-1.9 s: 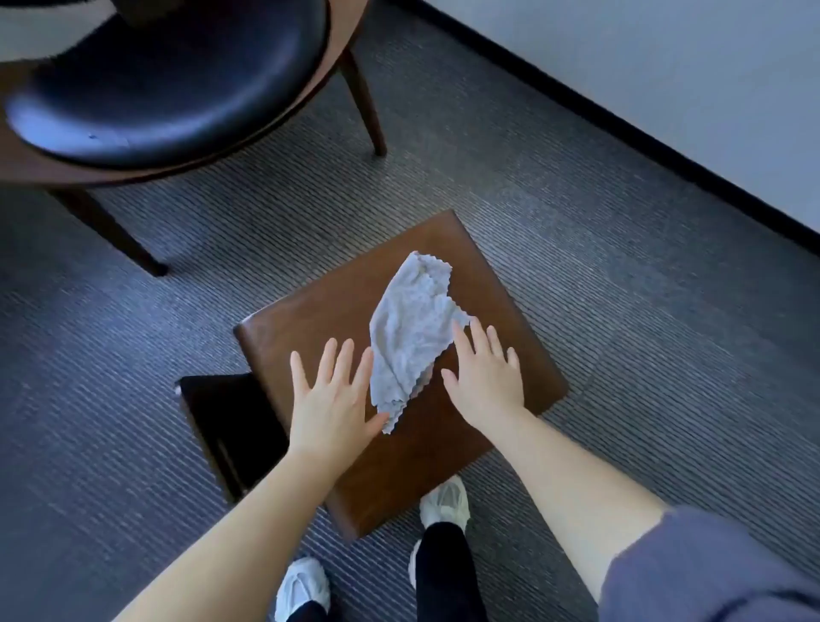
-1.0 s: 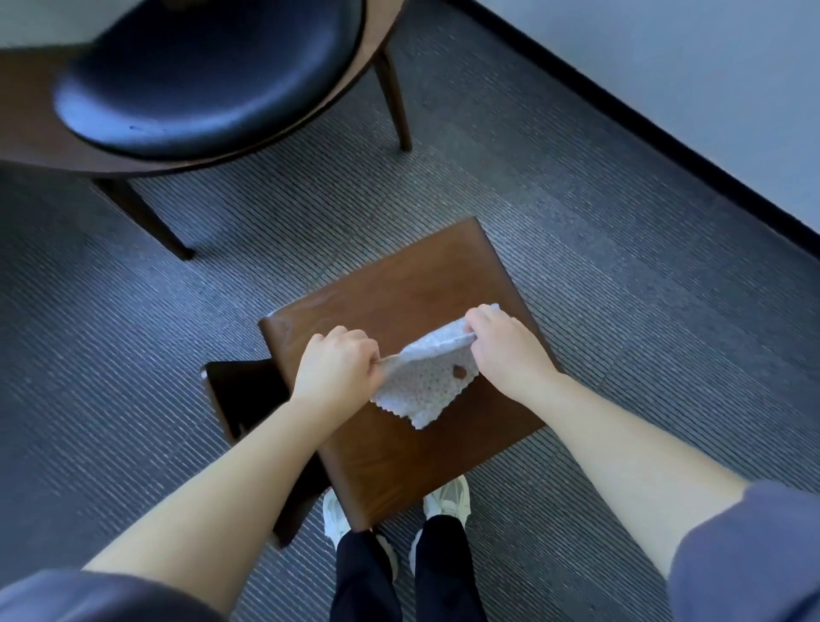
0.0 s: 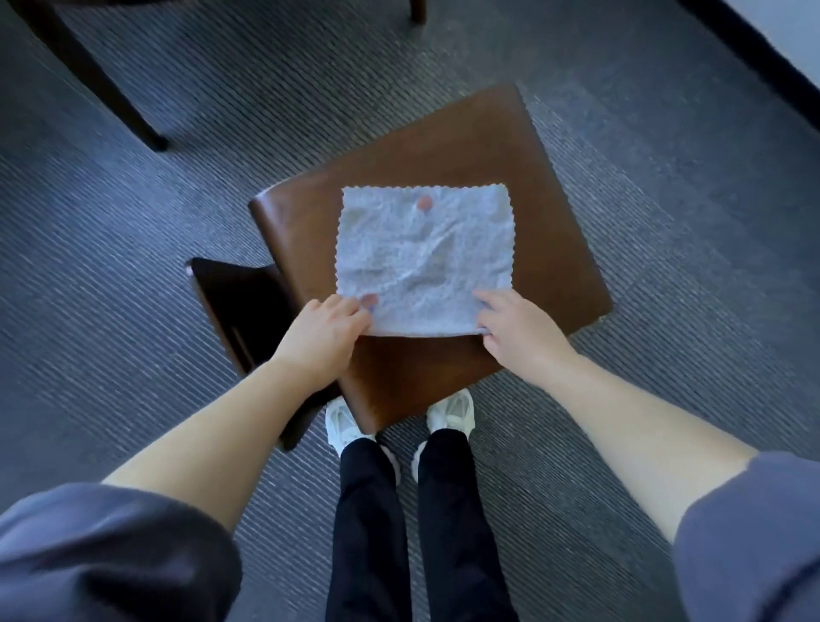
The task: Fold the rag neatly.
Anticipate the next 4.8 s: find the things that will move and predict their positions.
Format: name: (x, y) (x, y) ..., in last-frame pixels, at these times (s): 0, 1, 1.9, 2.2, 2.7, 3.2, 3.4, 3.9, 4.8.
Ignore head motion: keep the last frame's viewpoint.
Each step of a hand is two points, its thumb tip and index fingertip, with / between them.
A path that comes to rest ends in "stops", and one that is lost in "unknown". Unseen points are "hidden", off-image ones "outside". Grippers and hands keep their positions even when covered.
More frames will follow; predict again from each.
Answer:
light grey patterned rag: (425, 260) (416, 267) (418, 281) (417, 263) (417, 256) (415, 252) (403, 247) (393, 250) (412, 258)
left hand: (342, 341)/(358, 325) (403, 313)/(388, 258) (334, 357)/(344, 356) (338, 277)/(341, 277) (327, 210)/(325, 237) (325, 198)/(316, 219) (343, 223)/(311, 202) (373, 249)/(359, 198) (388, 261)/(378, 208)
right hand: (492, 339)/(490, 336) (433, 307)/(448, 258) (507, 354)/(496, 351) (499, 283)/(501, 287) (496, 215)/(495, 220) (500, 209)/(510, 210) (496, 217)/(511, 190) (414, 247)/(431, 201) (440, 254)/(459, 201)

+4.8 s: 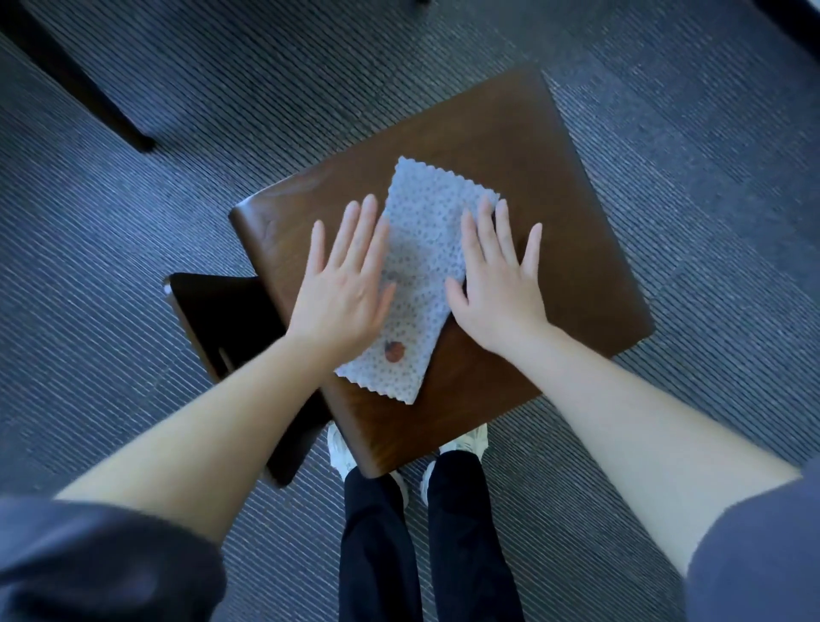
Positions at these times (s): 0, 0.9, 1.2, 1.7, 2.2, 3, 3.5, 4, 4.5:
left hand: (390, 282)/(377, 220) (368, 361)/(370, 363) (364, 361)/(369, 358) (369, 242)/(375, 250) (366, 230)/(362, 251) (347, 278)/(351, 264) (418, 271)/(402, 215) stops
right hand: (451, 272)/(473, 210) (461, 367)/(436, 350) (458, 361)/(443, 360) (462, 250)/(461, 271) (462, 217)/(465, 198) (428, 249)/(443, 193) (499, 321)/(473, 320) (478, 335)/(457, 347) (502, 327)/(478, 342)

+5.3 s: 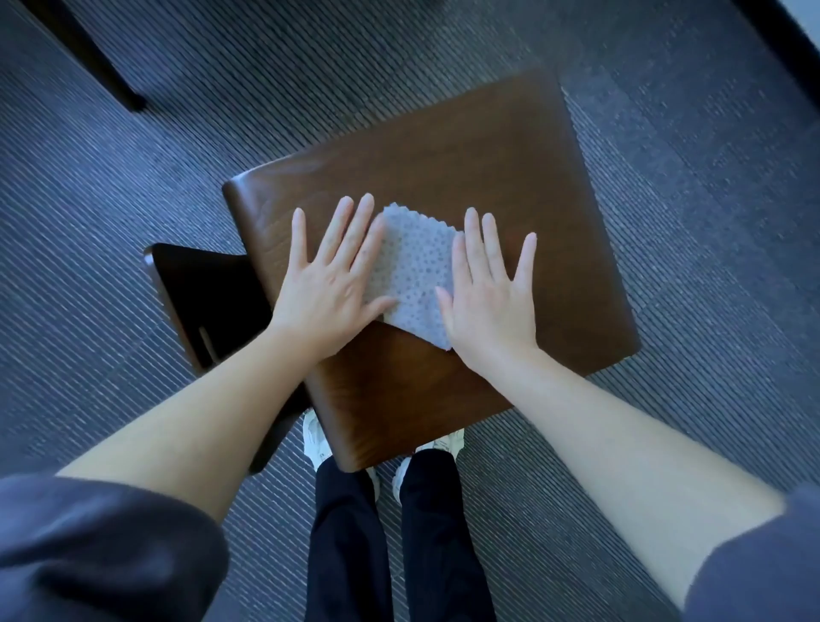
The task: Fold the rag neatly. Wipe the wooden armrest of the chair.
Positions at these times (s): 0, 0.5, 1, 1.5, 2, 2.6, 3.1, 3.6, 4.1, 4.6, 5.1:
light grey patterned rag: (415, 274) (390, 290) (403, 322) (500, 277) outside outside outside outside outside outside outside
left hand: (395, 287)/(371, 210) (387, 303)/(353, 243) (369, 322)/(345, 310) (460, 227)/(464, 232) outside outside outside outside outside outside outside
right hand: (437, 285)/(465, 235) (400, 291)/(411, 230) (416, 297)/(430, 280) (533, 273)/(523, 244) outside outside outside outside outside outside outside

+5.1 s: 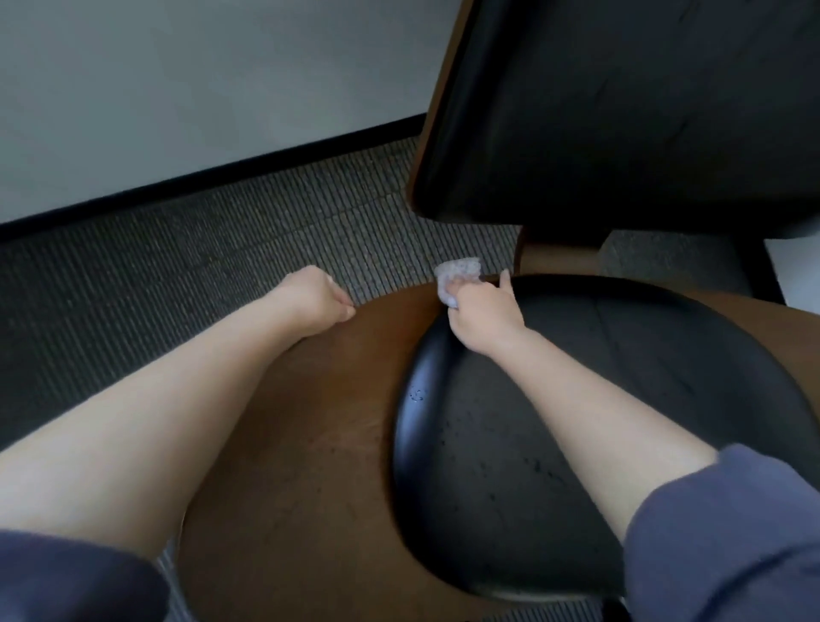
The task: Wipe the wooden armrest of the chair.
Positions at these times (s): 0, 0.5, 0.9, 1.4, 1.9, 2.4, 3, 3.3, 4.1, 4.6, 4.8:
light grey patterned rag: (457, 280) (433, 286) (375, 313) (294, 362) (244, 492) (253, 491) (276, 590) (301, 620) (396, 618) (456, 609) (457, 612)
left hand: (351, 306)/(350, 300) (343, 310)/(341, 309) (276, 360)/(288, 360) (214, 439)/(233, 439) (213, 460)/(228, 476) (199, 482)/(219, 492) (203, 506)/(225, 506) (200, 489)/(211, 505) (192, 497)/(202, 545) (185, 509)/(203, 555) (186, 516)/(207, 559)
right hand: (457, 300)/(451, 273) (424, 316)/(424, 271) (371, 349)/(367, 294) (298, 413)/(296, 342) (258, 557)/(251, 464) (245, 558)/(253, 466) outside/(282, 562) outside/(306, 597) outside/(382, 602) outside/(433, 609) outside/(437, 599)

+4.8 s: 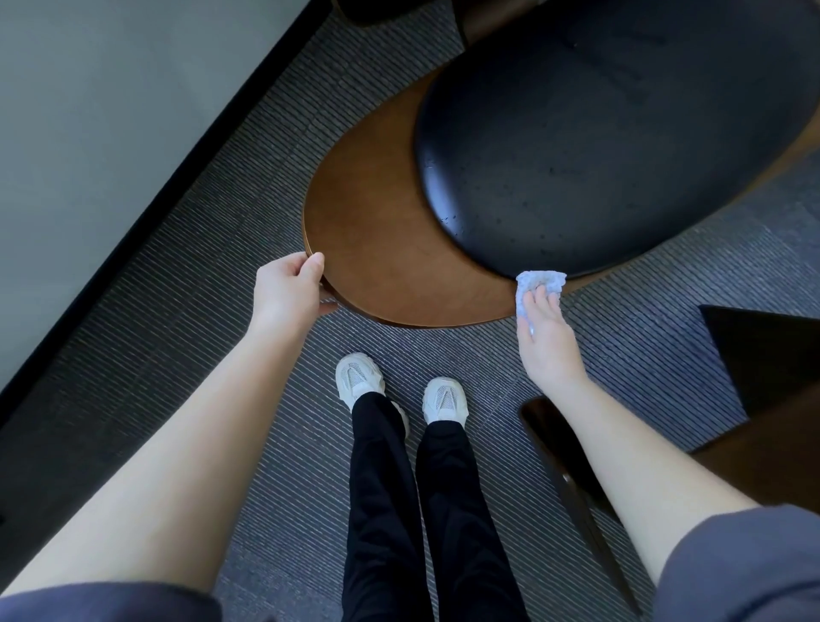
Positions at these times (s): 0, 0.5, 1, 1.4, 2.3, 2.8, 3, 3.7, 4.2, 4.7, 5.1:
light grey patterned rag: (538, 292) (496, 293) (483, 289) (511, 291) (479, 285) (433, 272) (442, 270) (457, 283) (377, 278) (343, 214) (353, 210)
left hand: (314, 254)/(338, 263) (315, 254)/(339, 262) (318, 253)/(334, 259) (318, 254)/(334, 260) (317, 255)/(334, 263) (320, 255)/(334, 264) (319, 255)/(333, 263) (319, 255)/(330, 259) (307, 237)/(321, 240) (306, 204)/(315, 209) (311, 196)/(322, 199)
right hand: (521, 319)/(522, 298) (507, 325)/(489, 307) (495, 320)/(476, 305) (517, 334)/(492, 282) (489, 325)/(457, 274) (455, 317)/(419, 270) (457, 312)/(425, 266) (458, 321)/(442, 271) (406, 317)/(364, 268) (372, 254)/(335, 206) (383, 247)/(344, 203)

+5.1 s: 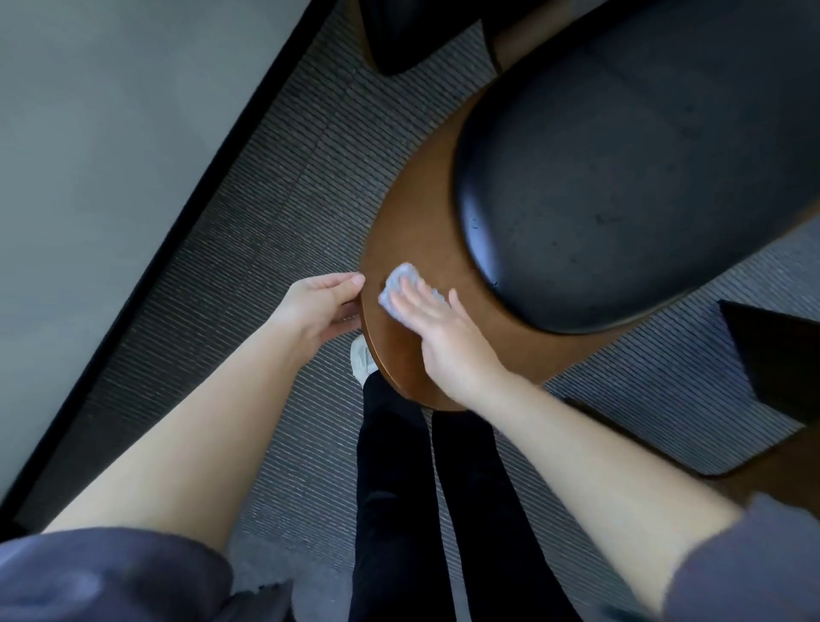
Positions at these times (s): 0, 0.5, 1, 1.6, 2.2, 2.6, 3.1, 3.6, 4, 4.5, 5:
light grey patterned rag: (406, 292) (414, 193) (443, 120) (447, 119) (471, 104) (434, 173) (398, 235) (434, 259) (422, 276) (435, 309) (526, 337)
left hand: (362, 281)/(372, 280) (367, 232)/(377, 232) (389, 202)/(396, 194) (392, 208)/(400, 196) (391, 209)/(399, 197) (389, 208)/(395, 199) (369, 245)/(374, 228) (362, 281)/(360, 261) (365, 302)/(357, 278) (364, 298)/(354, 277) (365, 295)/(353, 269)
right hand: (440, 330)/(396, 286) (429, 223)/(406, 174) (428, 155)/(439, 116) (443, 114)/(440, 115) (476, 90)/(468, 89) (438, 185)/(428, 164) (414, 273)/(394, 232) (438, 291)/(428, 266) (435, 308)/(418, 288) (453, 344)/(430, 317) (526, 366)/(515, 340)

